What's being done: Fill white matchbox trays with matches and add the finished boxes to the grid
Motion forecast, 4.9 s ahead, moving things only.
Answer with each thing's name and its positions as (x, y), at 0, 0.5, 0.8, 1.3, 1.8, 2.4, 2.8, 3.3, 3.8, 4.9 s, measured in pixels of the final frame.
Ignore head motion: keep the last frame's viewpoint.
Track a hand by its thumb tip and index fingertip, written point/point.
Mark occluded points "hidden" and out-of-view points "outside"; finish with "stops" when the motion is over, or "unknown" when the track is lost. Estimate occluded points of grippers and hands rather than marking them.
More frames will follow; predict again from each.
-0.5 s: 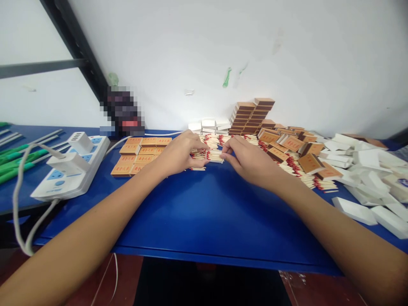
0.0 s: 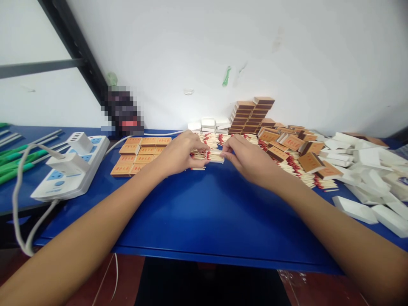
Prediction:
white matchbox tray: (215, 156) (206, 147) (207, 148) (206, 148) (206, 148) (210, 153) (207, 149) (208, 153) (214, 154) (217, 165)
red-tipped match: hidden hidden hidden hidden hidden (198, 169) (196, 171) (210, 161) hidden hidden
left hand: (208, 162)/(210, 153) (198, 152)/(198, 148) (200, 153)/(199, 149) (199, 152)/(198, 149) (197, 154)/(196, 149) (204, 159)/(203, 151) (198, 153)/(198, 151) (200, 158)/(201, 152) (206, 162)/(208, 152) (210, 172)/(212, 165)
right hand: (222, 154)/(225, 156) (219, 160)/(219, 163) (218, 163)/(218, 167) (205, 170)/(205, 171) (210, 166)/(210, 168) (215, 159)/(215, 161) (203, 172)/(201, 173) (216, 159)/(216, 161) (223, 148)/(224, 151) (217, 163)/(215, 167)

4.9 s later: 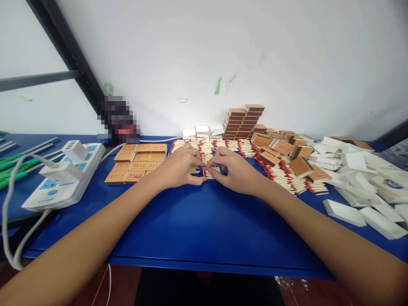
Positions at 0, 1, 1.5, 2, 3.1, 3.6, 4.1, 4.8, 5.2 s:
white matchbox tray: (212, 172) (212, 174) (213, 171) (215, 176) (210, 163) (208, 163) (211, 166) hidden hidden
orange matchbox sleeve: hidden hidden hidden hidden (228, 163) (223, 161) (213, 166) (131, 149) (141, 154)
left hand: (205, 179)/(206, 172) (205, 179)/(206, 173) (207, 178)/(206, 171) (208, 181)/(207, 176) (204, 170)/(205, 160) (203, 170)/(205, 160) (210, 178)/(210, 162) (146, 152)/(145, 147) (143, 159)/(144, 152)
right hand: (211, 170)/(209, 173) (210, 171)/(213, 172) (230, 149)/(232, 153) unknown

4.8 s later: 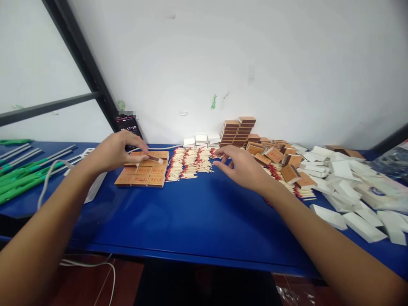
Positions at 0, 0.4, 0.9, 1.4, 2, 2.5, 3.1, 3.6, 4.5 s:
orange matchbox sleeve: (138, 155) (147, 159) stops
white matchbox tray: (189, 141) (189, 141) (189, 141) (189, 141) (189, 139) (197, 146) (209, 188) (210, 187) (209, 182)
red-tipped match: hidden hidden hidden hidden hidden hidden (219, 160) (218, 162) (208, 180)
left hand: (151, 157)/(150, 153) (148, 163)/(149, 157) (147, 165)/(144, 161) (177, 142)/(175, 141) (190, 143)/(190, 144) (199, 148)/(200, 150) (210, 199)/(208, 182) (206, 194)/(203, 186) (206, 187)/(202, 181)
right hand: (216, 162)/(214, 157) (217, 161)/(216, 161) (218, 160)/(217, 165) (220, 160)/(220, 164) (223, 160)/(223, 164) (221, 159)/(220, 159) (224, 159)/(224, 162) (224, 161)/(224, 164) (214, 176)/(215, 180)

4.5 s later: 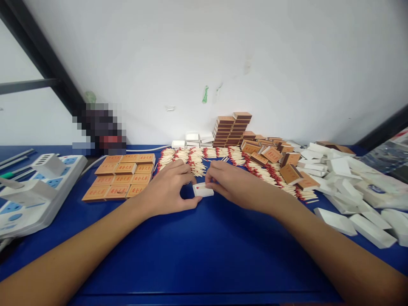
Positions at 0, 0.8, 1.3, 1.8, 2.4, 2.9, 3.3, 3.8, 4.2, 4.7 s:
white matchbox tray: (203, 190) (206, 196) (201, 187) (200, 189) (204, 199) (199, 185) (198, 185) (199, 185) (199, 185) (203, 190)
red-tipped match: hidden (204, 175) (202, 185) (202, 191) hidden hidden hidden hidden hidden hidden
red-tipped match: hidden hidden hidden hidden (199, 176) (204, 177) (200, 186) (202, 186) (201, 186) hidden
left hand: (200, 197)/(195, 189) (202, 203)/(198, 194) (197, 193)/(193, 186) (197, 193)/(193, 188) (199, 204)/(195, 198) (196, 190)/(189, 186) (195, 189)/(193, 183) (195, 190)/(194, 183) (196, 190)/(193, 183) (199, 195)/(195, 190)
right hand: (208, 183)/(211, 187) (208, 174)/(209, 177) (209, 183)/(214, 187) (208, 186)/(209, 190) (201, 175)/(204, 178) (211, 175)/(213, 179) (207, 182)/(209, 186) (207, 183)/(213, 186) (206, 183)/(213, 187) (217, 163)/(219, 165)

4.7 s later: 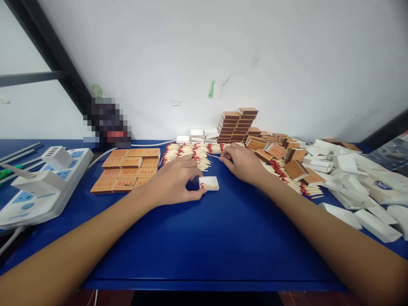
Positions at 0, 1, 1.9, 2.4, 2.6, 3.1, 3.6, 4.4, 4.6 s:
red-tipped match: (215, 156) (230, 159) (224, 163) (222, 166) (217, 163) hidden hidden hidden hidden
right hand: (222, 158)/(223, 160) (234, 158)/(233, 159) (227, 161)/(227, 162) (227, 162)/(229, 166) (224, 162)/(226, 167) (211, 170)/(212, 173) (209, 172)/(209, 174) stops

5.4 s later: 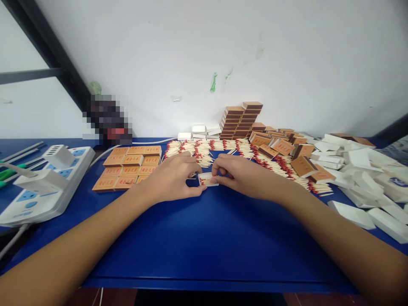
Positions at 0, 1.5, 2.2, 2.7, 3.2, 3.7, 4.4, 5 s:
white matchbox tray: (207, 179) (206, 179) (206, 180) (198, 161) (190, 153) (195, 160) (194, 153) (194, 156)
red-tipped match: hidden (214, 164) (206, 178) hidden hidden hidden hidden hidden
red-tipped match: hidden hidden hidden (190, 179) (190, 183) (199, 174) hidden hidden
left hand: (204, 186)/(199, 179) (202, 185)/(196, 180) (202, 185)/(198, 179) (194, 169)/(185, 166) (188, 159)/(179, 158) (192, 167)/(184, 163) (191, 161)/(184, 158) (191, 161)/(184, 159)
right hand: (214, 177)/(216, 179) (221, 163)/(221, 167) (213, 175)/(215, 178) (211, 160)/(211, 163) (197, 181)/(197, 183) (206, 171)/(207, 175) (212, 165)/(210, 166) (217, 164)/(217, 167)

